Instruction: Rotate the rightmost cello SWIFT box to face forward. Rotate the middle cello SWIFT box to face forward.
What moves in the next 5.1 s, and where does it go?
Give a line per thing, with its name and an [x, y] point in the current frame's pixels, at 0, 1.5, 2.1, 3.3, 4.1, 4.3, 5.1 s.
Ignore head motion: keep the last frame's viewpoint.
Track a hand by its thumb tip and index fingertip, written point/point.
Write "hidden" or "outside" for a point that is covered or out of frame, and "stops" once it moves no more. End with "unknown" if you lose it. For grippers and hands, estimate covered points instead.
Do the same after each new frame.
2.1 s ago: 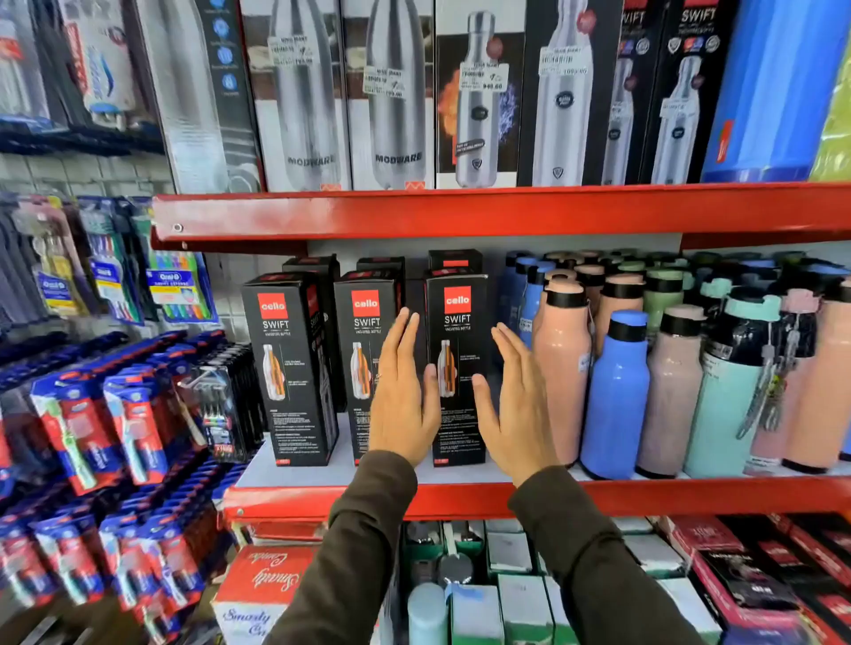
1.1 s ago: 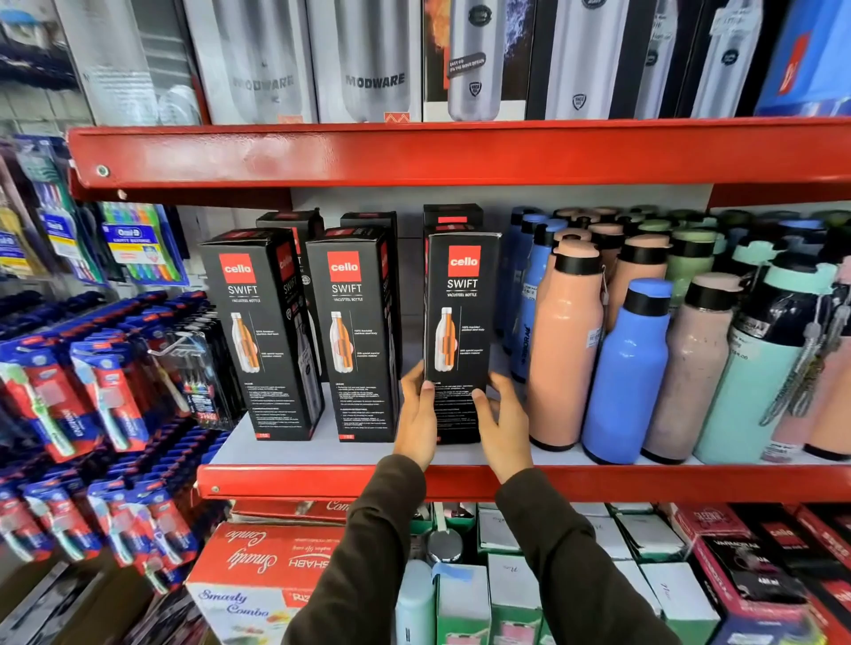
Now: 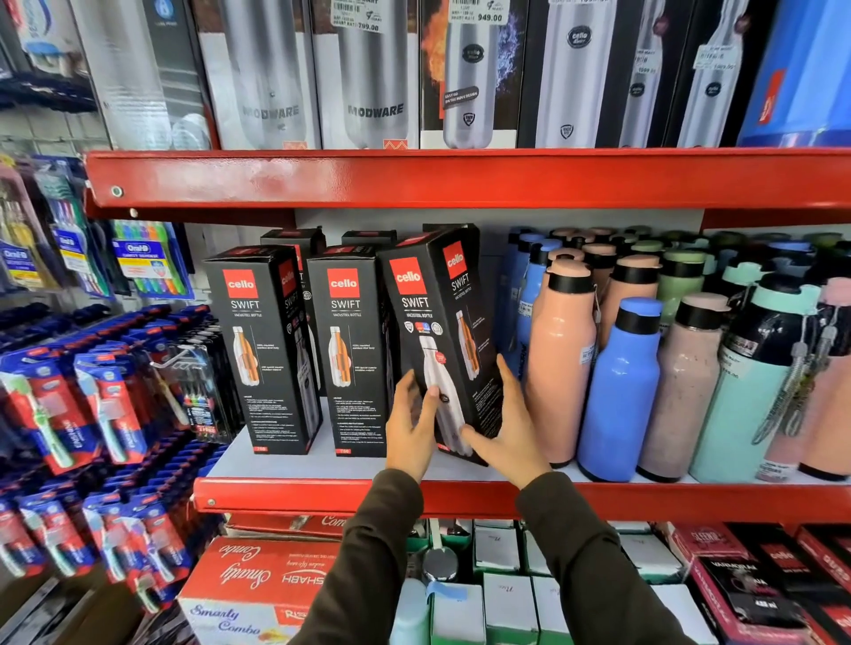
black cello SWIFT box: [354, 354] [354, 354] [354, 354] [369, 332] [358, 352] stops
left hand: [437, 392]/[415, 370] [426, 405]/[420, 373] [388, 410]/[387, 383] [315, 378]/[332, 366] [323, 411]/[317, 387] [325, 408]/[321, 392] [328, 406]/[323, 390]
right hand: [460, 428]/[496, 358] [473, 416]/[482, 379] [443, 421]/[448, 408] [338, 420]/[381, 367] [346, 429]/[390, 370] [358, 421]/[387, 372] [375, 418]/[389, 379]

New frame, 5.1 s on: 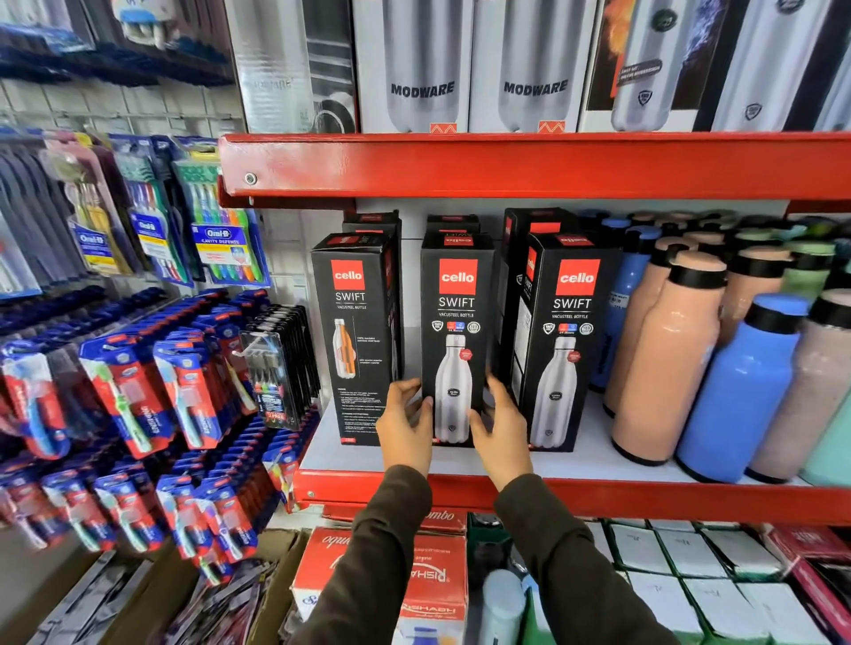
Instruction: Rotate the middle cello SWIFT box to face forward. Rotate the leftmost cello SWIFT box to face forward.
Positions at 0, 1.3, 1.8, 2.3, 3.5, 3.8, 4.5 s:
left hand: [426, 400]/[419, 384] [341, 393]/[341, 374] [307, 376]/[326, 368] [304, 379]/[309, 355] [336, 399]/[334, 378] [336, 396]/[335, 377] [323, 424]/[322, 414]
right hand: [473, 413]/[485, 372] [388, 402]/[392, 378] [335, 408]/[370, 366] [332, 409]/[375, 360] [378, 409]/[395, 362] [380, 404]/[391, 375] [373, 430]/[383, 400]

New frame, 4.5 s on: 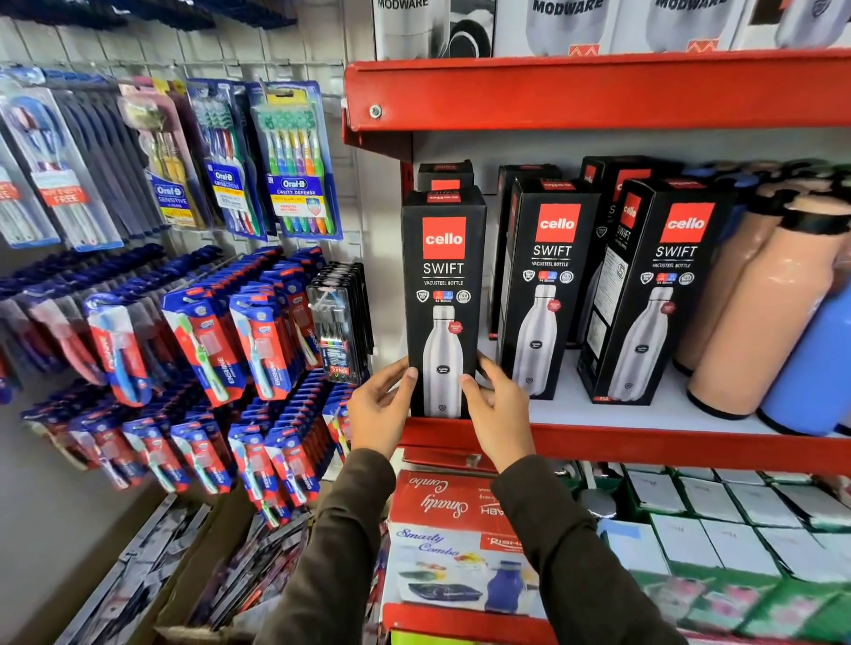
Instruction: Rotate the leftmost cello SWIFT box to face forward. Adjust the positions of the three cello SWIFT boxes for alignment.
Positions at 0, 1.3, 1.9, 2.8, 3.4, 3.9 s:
black cello SWIFT box: [652, 294] [652, 294] [652, 294] [652, 294] [641, 296] [649, 311]
black cello SWIFT box: [545, 293] [539, 295] [541, 306] [546, 313] stops
left hand: [416, 371]/[413, 362] [515, 342]/[499, 329] [513, 357]/[500, 346] [583, 382]/[581, 349] [620, 350]/[607, 349] [622, 370]/[602, 367]
right hand: [465, 377]/[471, 350] [556, 358]/[564, 338] [564, 371]/[565, 350] [662, 367]/[672, 341] [660, 361]/[662, 341] [670, 380]/[666, 359]

